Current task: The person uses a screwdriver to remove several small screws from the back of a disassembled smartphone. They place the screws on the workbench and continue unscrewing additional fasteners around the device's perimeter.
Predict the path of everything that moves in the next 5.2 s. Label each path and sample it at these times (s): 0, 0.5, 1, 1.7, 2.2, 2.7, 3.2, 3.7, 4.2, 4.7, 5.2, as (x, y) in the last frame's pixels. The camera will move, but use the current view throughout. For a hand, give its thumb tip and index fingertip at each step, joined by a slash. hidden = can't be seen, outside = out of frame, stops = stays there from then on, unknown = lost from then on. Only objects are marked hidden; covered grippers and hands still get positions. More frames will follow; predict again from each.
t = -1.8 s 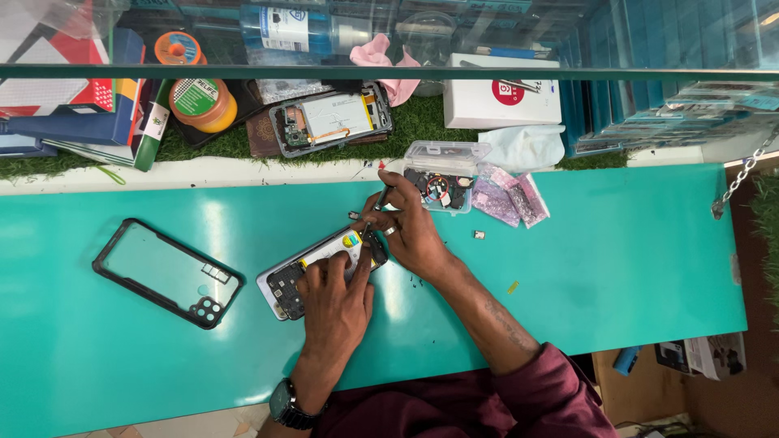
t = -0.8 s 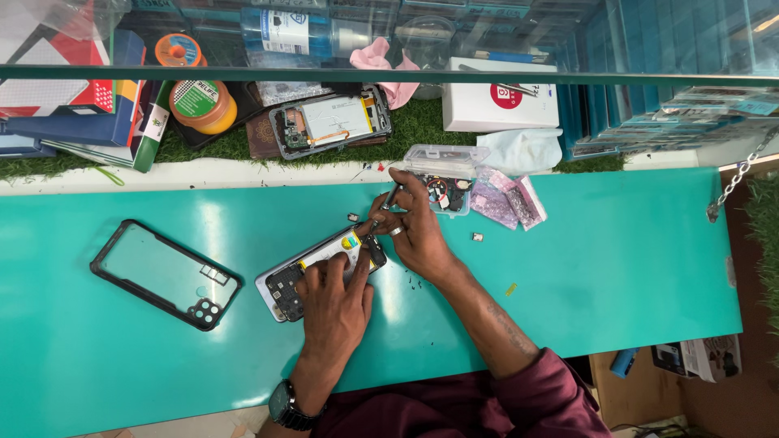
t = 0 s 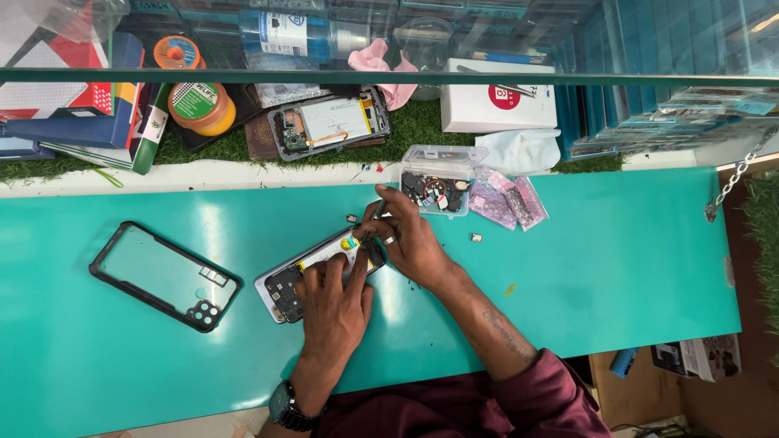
silver precision screwdriver: (377, 213) (361, 229) (356, 233) (357, 231) (370, 222) (359, 228) (432, 205) (508, 264) (499, 261) stops
left hand: (368, 286)/(364, 252) (369, 283)/(361, 251) (369, 279)/(351, 250) (368, 279)/(350, 249) (368, 280)/(349, 249) (367, 278)/(348, 250) (366, 278)/(349, 249) (391, 287)/(384, 275) (408, 274)/(404, 267) (402, 272)/(401, 260) (406, 324)/(407, 309)
right hand: (372, 225)/(378, 190) (366, 243)/(360, 212) (382, 250)/(354, 224) (361, 241)/(353, 212) (373, 242)/(376, 199) (373, 243)/(364, 217) (424, 237)/(437, 179) (495, 270)/(489, 258) (486, 267)/(479, 257) stops

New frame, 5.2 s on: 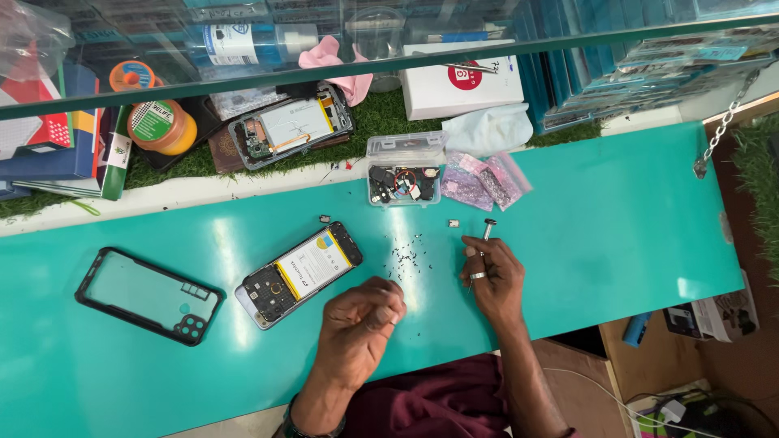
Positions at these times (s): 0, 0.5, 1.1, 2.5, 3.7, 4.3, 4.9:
left hand: (387, 318)/(387, 302) (407, 343)/(402, 328) (397, 282)/(395, 273) (401, 282)/(402, 268) (413, 300)/(405, 278) (395, 271)/(390, 257) (398, 269)/(401, 254)

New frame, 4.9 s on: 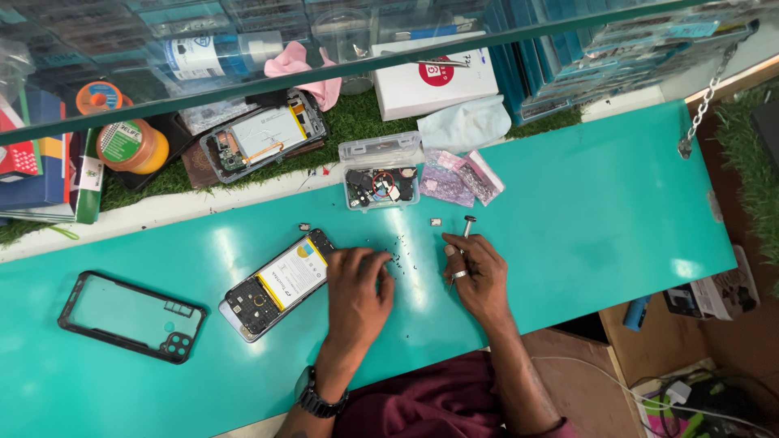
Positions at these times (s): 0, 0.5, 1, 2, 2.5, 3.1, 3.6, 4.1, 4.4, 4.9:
silver precision screwdriver: (463, 241) (452, 247) (431, 256) (453, 279) (466, 298) (462, 297) (405, 296) (354, 224) (337, 210) (325, 215)
tiny black screw: hidden hidden hidden (390, 308) (394, 314) (399, 317) (375, 316) hidden hidden hidden
left hand: (385, 271)/(387, 256) (381, 287)/(374, 279) (380, 284)/(373, 280) (388, 314)/(385, 305) (389, 319)/(385, 312) (397, 321)/(393, 316) (376, 319)/(372, 310) (325, 271)/(334, 249) (311, 256)/(326, 240) (311, 252)/(325, 235)
right hand: (449, 249)/(444, 239) (424, 270)/(426, 260) (409, 276)/(410, 269) (453, 291)/(457, 240) (462, 303)/(541, 264) (456, 311)/(504, 266) (401, 318)/(428, 265) (362, 241)/(357, 196) (340, 227)/(333, 178) (331, 230)/(319, 192)

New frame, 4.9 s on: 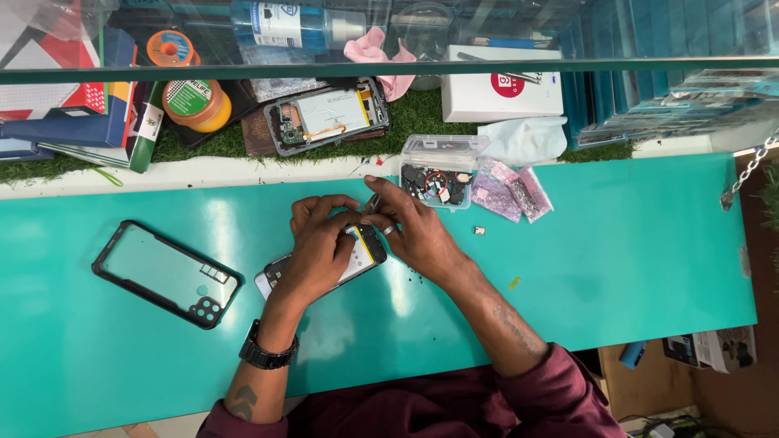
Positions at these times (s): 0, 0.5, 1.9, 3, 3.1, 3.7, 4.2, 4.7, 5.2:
silver precision screwdriver: (371, 204) (355, 222) (363, 206) (525, 264) (525, 265) (524, 265) (520, 266) (528, 318) (507, 314)
tiny black screw: hidden hidden hidden hidden hidden hidden (439, 337) (442, 319) (442, 316)
left hand: (345, 239)/(362, 224) (362, 284)/(347, 229) (364, 276)/(350, 226) (410, 254)/(406, 250) (409, 254)/(405, 250) (407, 284)/(394, 272) (430, 332)/(393, 298) (433, 320)/(405, 301) (433, 319)/(409, 296)
right hand: (372, 220)/(373, 181) (379, 234)/(345, 194) (370, 226)/(355, 178) (513, 271)/(516, 260) (510, 270)/(513, 260) (511, 270)/(515, 259) (509, 271)/(518, 256) (505, 333)/(596, 312) (482, 324)/(569, 306)

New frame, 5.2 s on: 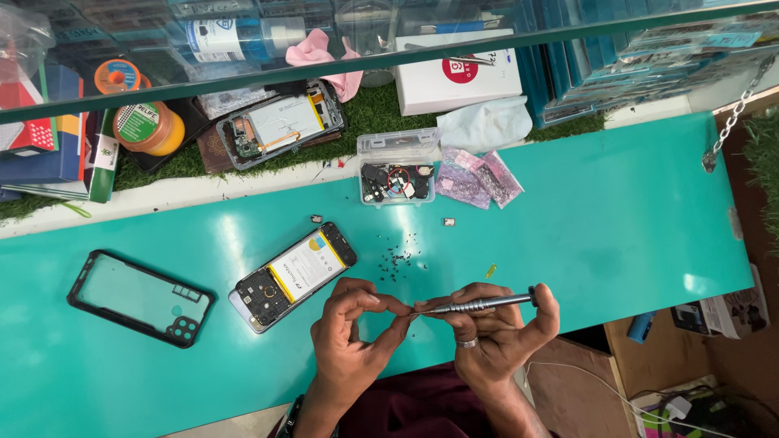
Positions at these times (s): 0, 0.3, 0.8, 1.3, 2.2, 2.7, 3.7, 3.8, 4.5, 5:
silver precision screwdriver: (480, 304) (467, 304) (364, 219) (346, 211) (330, 221) (328, 230) (334, 215) (338, 219) (337, 213) (354, 220)
left hand: (408, 316)/(376, 296) (402, 311)/(376, 294) (329, 256)/(318, 237) (329, 248)/(317, 228) (355, 271)/(322, 220) stops
right hand: (457, 316)/(539, 290) (439, 310)/(510, 294) (365, 236)/(365, 193) (353, 230)/(345, 185) (339, 238)/(322, 211) (356, 237)/(323, 222) (334, 234)/(328, 200) (334, 232)/(330, 205) (344, 223)/(328, 192) (359, 233)/(347, 173)

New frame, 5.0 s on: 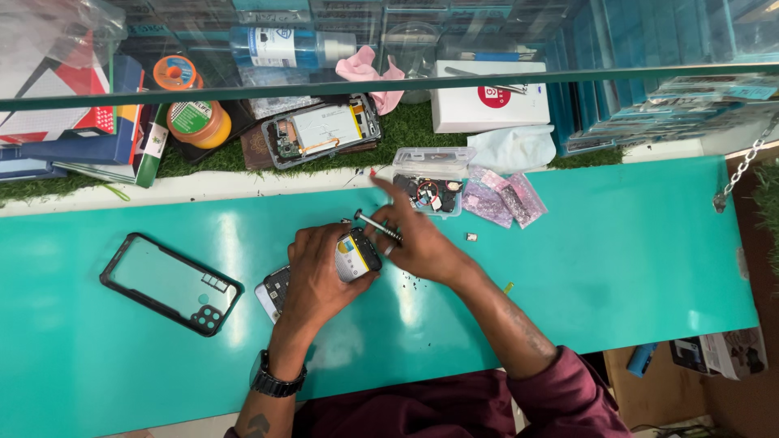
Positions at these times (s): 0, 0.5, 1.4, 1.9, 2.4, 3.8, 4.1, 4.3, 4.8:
silver precision screwdriver: (379, 227) (354, 241) (458, 233) (524, 250) (520, 251) stops
left hand: (374, 279)/(348, 227) (374, 280)/(343, 223) (372, 276)/(341, 213) (407, 270)/(403, 264) (411, 258)/(415, 255) (418, 311)/(395, 279) (446, 346)/(412, 315) (447, 345)/(402, 319) (392, 270)/(395, 245)
right hand: (382, 240)/(377, 182) (368, 256)/(347, 210) (441, 239)/(444, 229) (511, 250)/(517, 240) (506, 250)/(512, 241) stops

